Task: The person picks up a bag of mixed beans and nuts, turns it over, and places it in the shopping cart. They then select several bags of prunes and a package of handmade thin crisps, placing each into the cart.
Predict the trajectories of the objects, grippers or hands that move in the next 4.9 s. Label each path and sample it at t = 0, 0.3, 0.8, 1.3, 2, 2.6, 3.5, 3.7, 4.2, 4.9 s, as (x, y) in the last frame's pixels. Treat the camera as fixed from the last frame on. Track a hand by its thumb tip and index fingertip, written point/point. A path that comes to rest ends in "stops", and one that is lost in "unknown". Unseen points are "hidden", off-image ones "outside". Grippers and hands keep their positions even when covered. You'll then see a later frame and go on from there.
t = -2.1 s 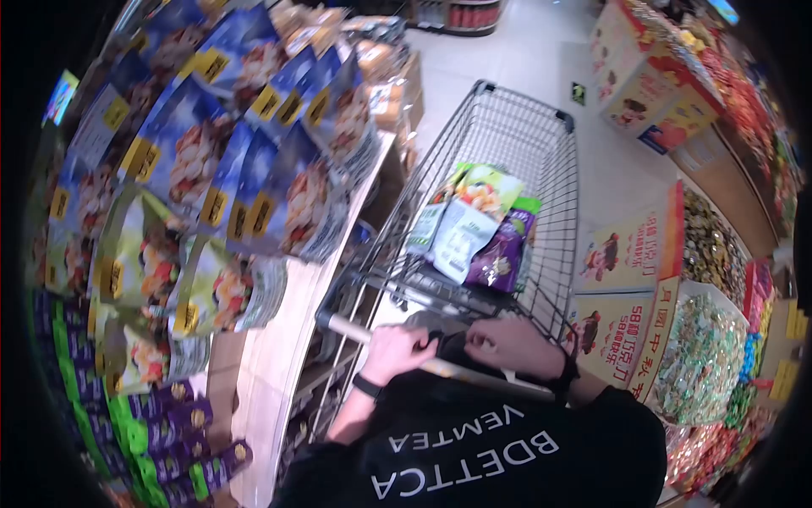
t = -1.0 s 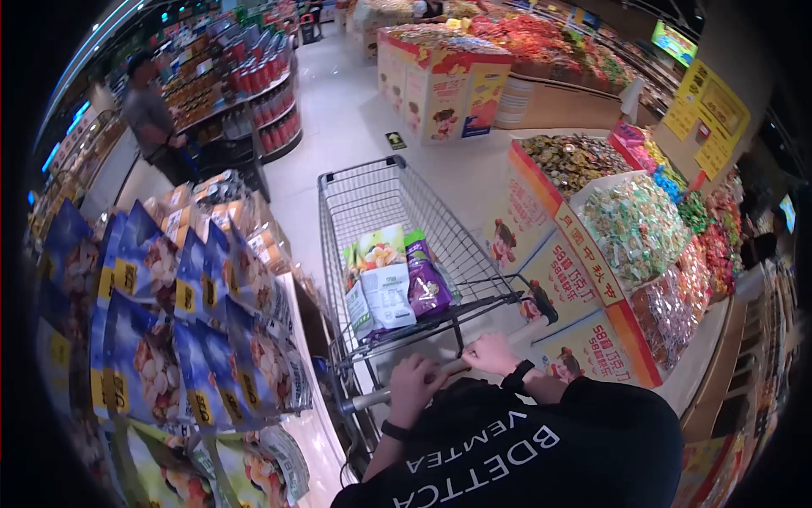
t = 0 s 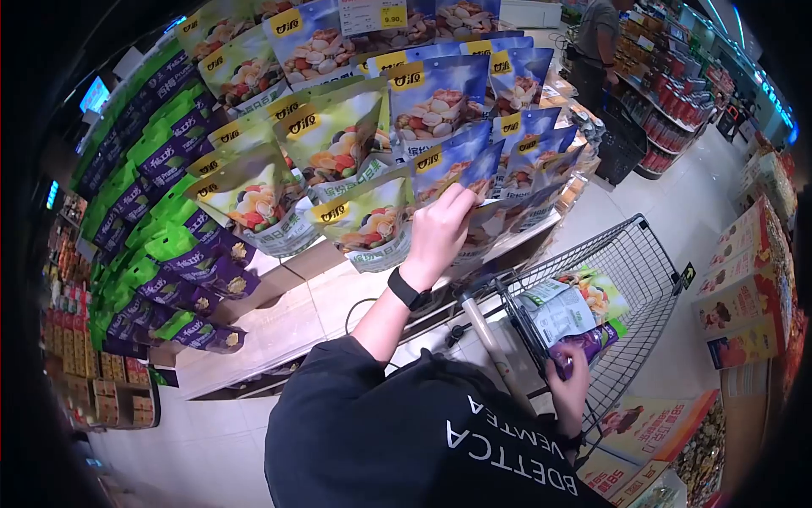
metal shopping cart: (584, 311) (604, 334) stops
blue bag of mixed beans and nuts: (485, 210) (517, 243) (509, 253) (535, 283) (575, 361) (546, 372) (506, 428) (516, 411) (540, 364) (561, 270)
left hand: (469, 207)/(473, 202) (454, 217)/(463, 206) (469, 198)/(446, 153) (488, 336)/(493, 311) (524, 378)/(534, 364) (484, 392)/(503, 378) (436, 457)/(451, 445) (446, 439)/(462, 422) (481, 372)/(492, 355) (538, 364)/(546, 331)
right hand: (552, 364)/(563, 352) (517, 310)/(561, 261) (531, 311)/(529, 308) (560, 341)/(552, 341) (570, 425)/(561, 417) (531, 447)/(523, 435) (489, 497)/(486, 483) (501, 477)/(497, 465) (538, 420)/(532, 408) (540, 377)/(562, 358)

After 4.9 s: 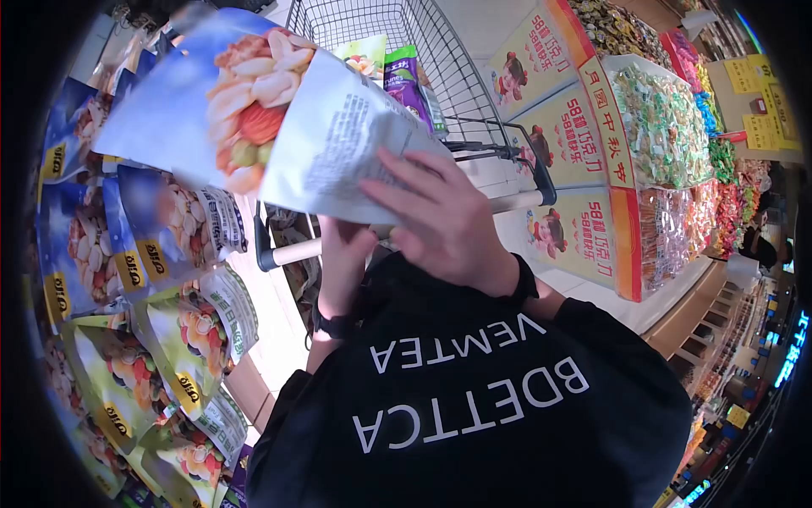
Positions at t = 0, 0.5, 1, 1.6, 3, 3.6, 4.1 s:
metal shopping cart: (406, 102) (406, 102) (406, 102) (406, 102) (406, 102) (402, 79) (426, 131)
blue bag of mixed beans and nuts: (273, 121) (355, 139) (375, 120) (371, 121) (360, 31) (417, 78) (457, 126)
left hand: (376, 213)/(341, 169) (297, 213)/(316, 167) (342, 225)/(335, 183) (340, 228)/(335, 183) (368, 130)/(344, 86) (405, 237)/(388, 228) (417, 251)/(401, 246)
right hand: (393, 227)/(375, 183) (458, 192)/(463, 132) (467, 180)/(477, 138) (468, 190)/(482, 139) (367, 136)/(366, 75) (427, 86)/(431, 75) (463, 236)/(470, 226)

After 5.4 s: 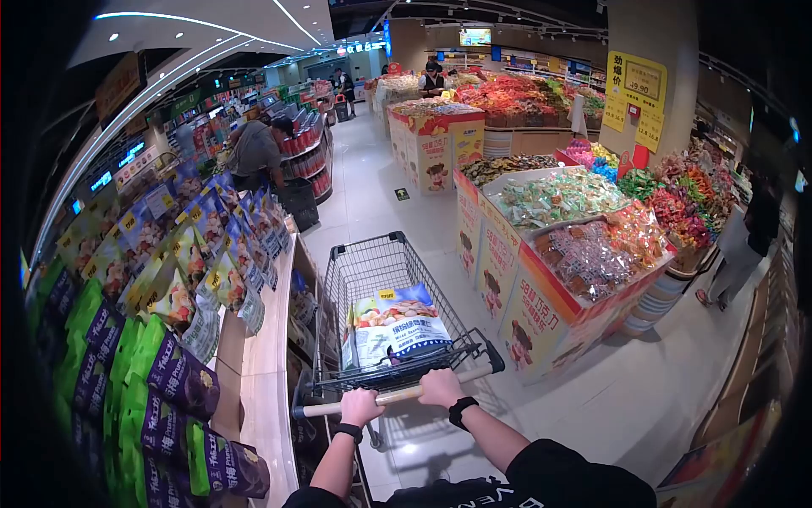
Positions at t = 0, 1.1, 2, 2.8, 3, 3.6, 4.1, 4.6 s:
metal shopping cart: (387, 324) (441, 483) outside outside outside outside outside outside
left hand: (384, 407)/(375, 402) outside unknown
right hand: (425, 397)/(430, 390) outside unknown

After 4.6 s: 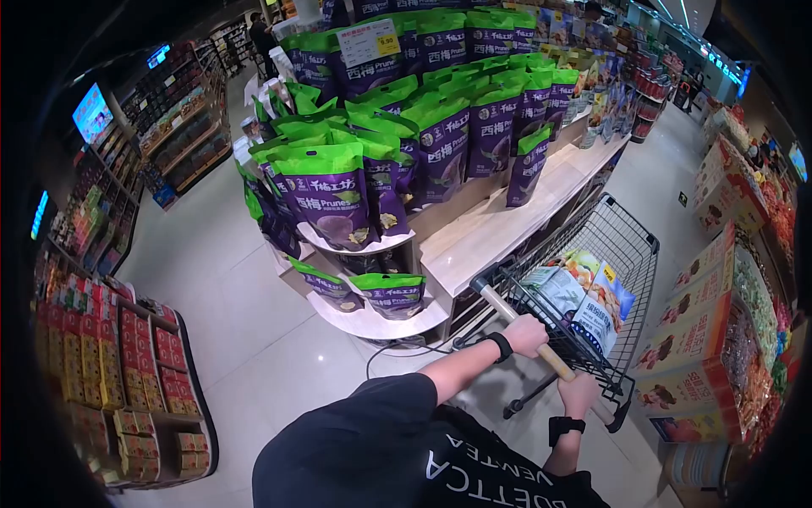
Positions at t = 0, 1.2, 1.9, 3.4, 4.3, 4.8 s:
purple and green prune bag: (327, 197) (323, 202) (422, 257) (415, 301) (431, 297) (426, 303)
left hand: (534, 349)/(533, 342) (267, 170)/(263, 163) (350, 307)/(334, 266) (355, 342)/(388, 321) (423, 366)/(375, 312) (423, 374)/(373, 319)
right hand: (564, 378)/(572, 377) (354, 265)/(374, 227) (432, 312)/(438, 299) (456, 382)/(493, 302) (472, 378)/(510, 303) (471, 382)/(503, 305)

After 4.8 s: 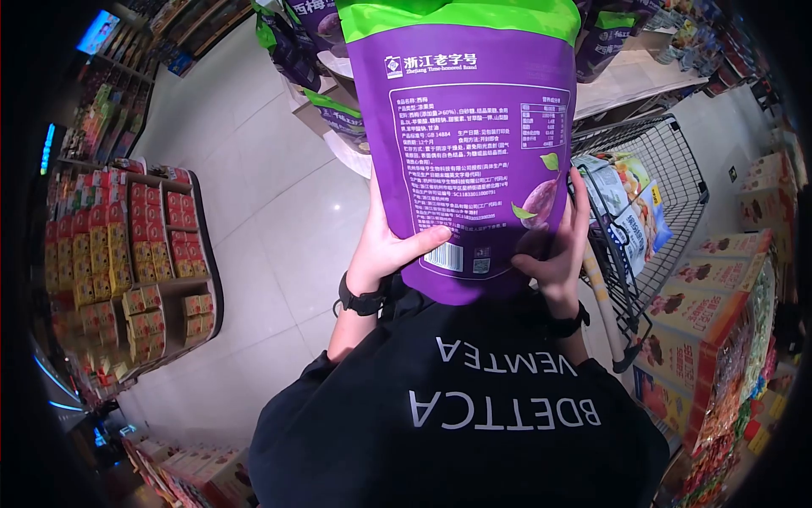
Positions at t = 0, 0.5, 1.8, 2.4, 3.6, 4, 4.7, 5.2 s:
purple and green prune bag: (463, 146) (460, 151) hidden (438, 148) (364, 34) (426, 56) (370, 23) (364, 23)

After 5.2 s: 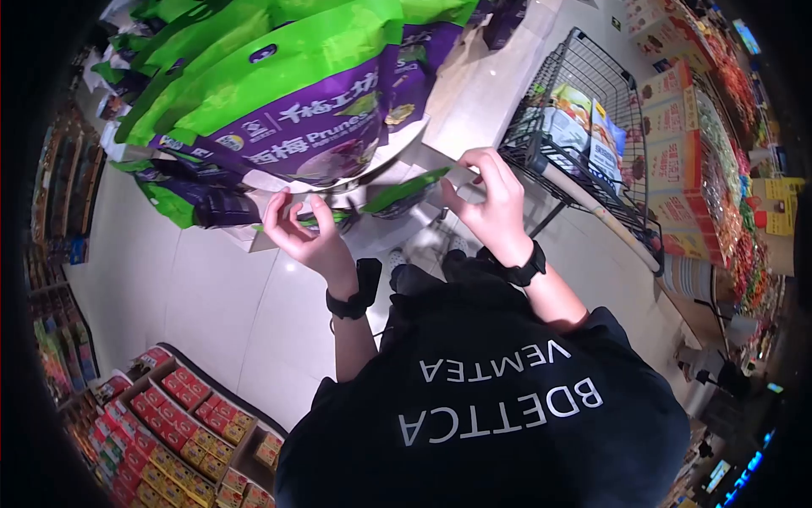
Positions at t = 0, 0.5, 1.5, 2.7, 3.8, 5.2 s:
metal shopping cart: (584, 133) (584, 133) (606, 151) (633, 37) (643, 19) outside
blue bag of mixed beans and nuts: (605, 146) (605, 146) (605, 146) (605, 146) (619, 47) outside
left hand: (322, 194)/(289, 191) (594, 219)/(607, 198) (619, 157)/(617, 151) (640, 59)/(638, 55) (656, 24)/(651, 22) outside
right hand: (451, 181)/(467, 162) (624, 248)/(644, 233) (653, 185)/(655, 185) (666, 90)/(670, 92) (636, 40)/(639, 41) outside

